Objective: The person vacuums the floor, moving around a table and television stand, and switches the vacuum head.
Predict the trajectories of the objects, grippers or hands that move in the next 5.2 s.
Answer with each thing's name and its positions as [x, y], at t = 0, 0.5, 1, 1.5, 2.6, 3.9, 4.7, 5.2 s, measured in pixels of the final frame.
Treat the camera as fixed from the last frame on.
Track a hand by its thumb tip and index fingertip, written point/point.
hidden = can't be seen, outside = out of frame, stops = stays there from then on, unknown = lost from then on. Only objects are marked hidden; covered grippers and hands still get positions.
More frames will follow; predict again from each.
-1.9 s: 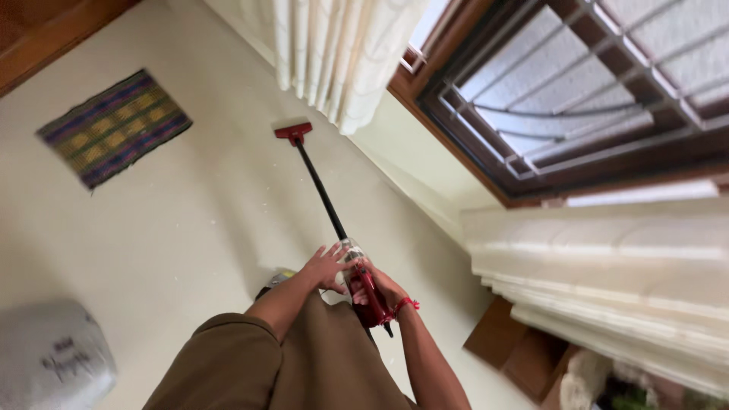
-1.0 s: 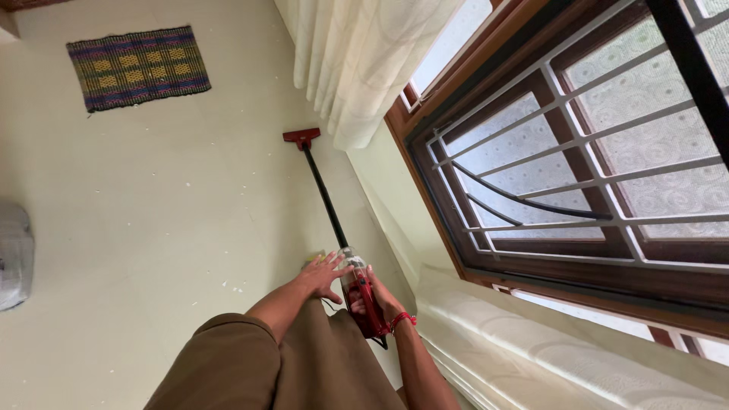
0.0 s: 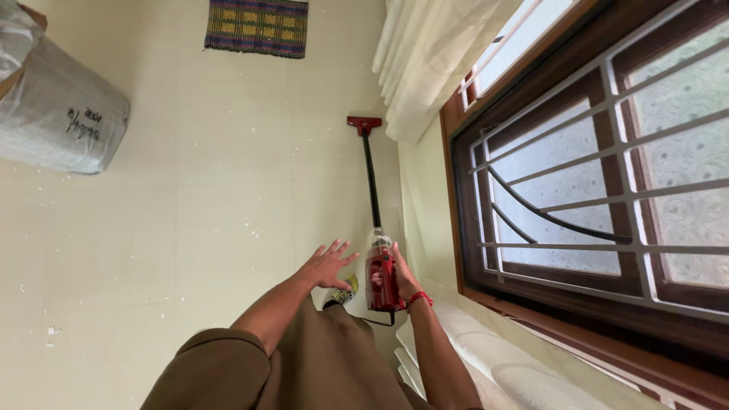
red stick vacuum cleaner: [376, 220] [374, 210] [371, 178] [376, 166] [385, 172] [374, 158] [356, 95] [353, 88]
left hand: [349, 292]/[357, 253] [354, 280]/[364, 243] [361, 231]/[376, 199] [365, 230]/[384, 203] [372, 237]/[394, 206] [366, 216]/[387, 184] [337, 158]/[366, 131] [335, 152]/[364, 126]
right hand: [397, 242]/[375, 264] [398, 233]/[375, 256] [384, 219]/[376, 232] [389, 207]/[382, 222] [402, 211]/[393, 225] [395, 190]/[386, 206] [369, 129]/[357, 144] [368, 122]/[356, 137]

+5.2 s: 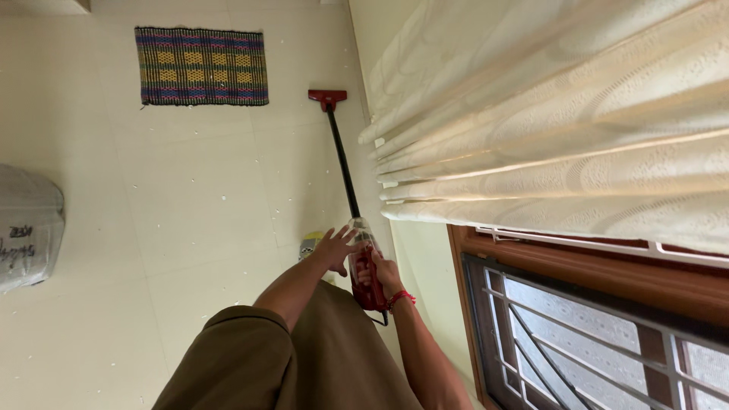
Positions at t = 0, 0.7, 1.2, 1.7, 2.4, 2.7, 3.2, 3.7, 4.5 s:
red stick vacuum cleaner: [353, 207] [364, 239] [358, 240] [350, 184] [349, 140] [351, 126] [343, 110] [340, 166] [341, 253]
left hand: [341, 278]/[367, 243] [349, 305]/[375, 267] [344, 304]/[370, 268] [334, 255]/[362, 220] [331, 215]/[364, 185] [334, 203]/[365, 171] [334, 184]/[356, 150] [333, 235]/[355, 203] [326, 318]/[355, 294]
right hand: [376, 250]/[364, 265] [383, 279]/[372, 295] [375, 276]/[368, 293] [367, 226]/[359, 244] [370, 184]/[361, 202] [373, 169]/[366, 189] [362, 149]/[354, 168] [358, 209]/[350, 226] [360, 303]/[350, 319]

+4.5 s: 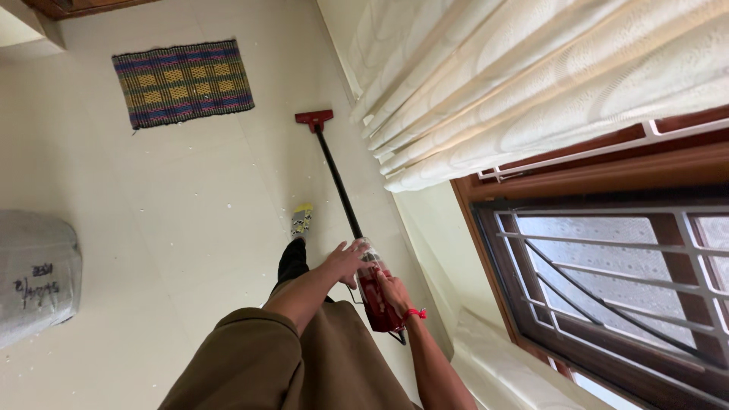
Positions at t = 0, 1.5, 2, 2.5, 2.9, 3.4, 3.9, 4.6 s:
red stick vacuum cleaner: [354, 225] [306, 112] [296, 94] [316, 133] [329, 182] [338, 223] [305, 232] [260, 223]
left hand: [351, 291]/[375, 264] [322, 184]/[333, 147] [312, 165]/[322, 130] [332, 200]/[341, 167] [344, 247]/[356, 211] [335, 282]/[349, 248] [294, 290]/[313, 256] [263, 275]/[286, 252]
right hand: [381, 269]/[374, 288] [338, 142]/[339, 164] [330, 124]/[331, 146] [348, 164]/[348, 185] [362, 214]/[361, 233] [365, 254]/[366, 275] [331, 270]/[328, 292] [279, 264]/[274, 282]

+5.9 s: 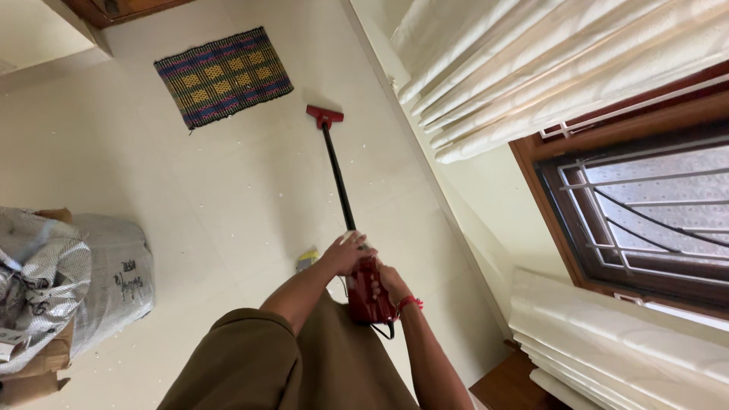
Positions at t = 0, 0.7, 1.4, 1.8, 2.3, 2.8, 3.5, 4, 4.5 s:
red stick vacuum cleaner: [350, 222] [351, 230] [358, 262] [364, 265] [375, 266] [372, 280] [380, 266] [402, 273] [398, 273]
left hand: [352, 270]/[375, 251] [355, 278]/[372, 252] [351, 300]/[375, 283] [347, 307]/[378, 295] [345, 318]/[380, 298] [353, 324]/[372, 293] [359, 267]/[366, 274] [405, 266]/[402, 269] [406, 285]/[404, 285]
right hand: [377, 256]/[375, 275] [376, 262]/[371, 279] [379, 291]/[376, 315] [380, 307]/[379, 317] [380, 317]/[391, 330] [395, 320]/[397, 327] [449, 358]/[430, 386] [497, 400]/[442, 405] [537, 385]/[469, 350]

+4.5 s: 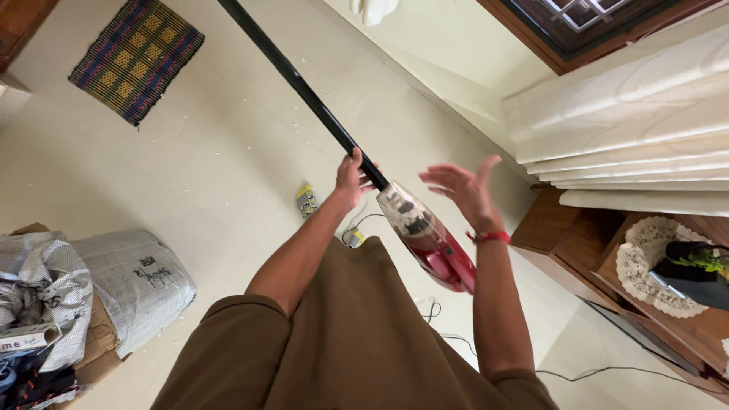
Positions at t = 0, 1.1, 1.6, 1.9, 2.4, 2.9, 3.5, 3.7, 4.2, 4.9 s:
red stick vacuum cleaner: [347, 142] [387, 154] [375, 147] [380, 142] [378, 104] [377, 118] [390, 151] [395, 147] [402, 128] [392, 122]
left hand: [357, 148]/[363, 153] [301, 108]/[354, 115] [350, 91]/[372, 110] [374, 122]/[391, 139] [382, 151]/[389, 162] [382, 117]/[393, 93] [401, 142]/[407, 133] [400, 134]/[407, 113] [395, 127]/[414, 124] [400, 118]/[404, 108]
right hand: [498, 160]/[431, 171] [384, 117]/[374, 141] [388, 148]/[376, 167] [428, 104]/[387, 129] [386, 94]/[363, 109] [380, 148]/[370, 157] [381, 168]/[387, 158] [398, 160]/[408, 145] [409, 136]/[381, 121] [366, 138]/[356, 127]

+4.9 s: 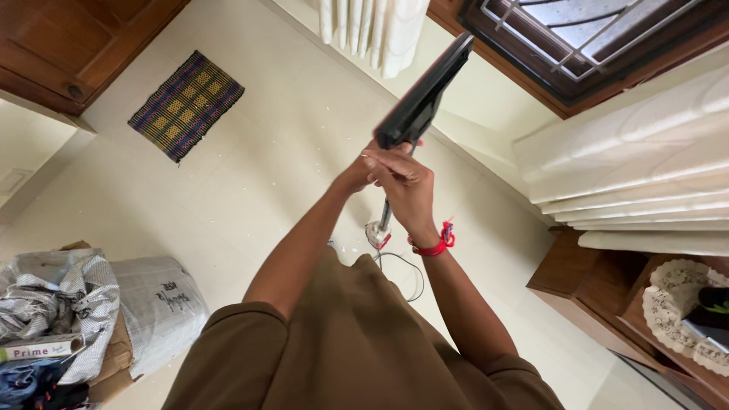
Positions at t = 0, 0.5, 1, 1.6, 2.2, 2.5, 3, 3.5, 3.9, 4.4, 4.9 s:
red stick vacuum cleaner: [401, 154] [411, 154] [400, 165] [402, 168] [403, 175] [400, 162] [404, 151] [411, 144] [425, 128] [378, 135] [373, 162]
left hand: [407, 150]/[412, 143] [415, 146]/[421, 123] [416, 144]/[409, 120] [414, 164]/[412, 163] [411, 169]/[407, 164] [411, 159]/[407, 153] [414, 160]/[410, 146] [417, 154]/[411, 141] [444, 124]/[435, 107] [380, 121]/[373, 112] [365, 178]/[360, 167]
right hand: [373, 162]/[366, 153] [356, 156]/[354, 111] [414, 180]/[411, 172] [398, 181]/[400, 166] [403, 193]/[411, 176] [405, 197]/[425, 164] [410, 140]/[453, 94] [430, 175]/[424, 163] [403, 192]/[410, 178] [390, 200]/[384, 205] [383, 195]/[378, 210]

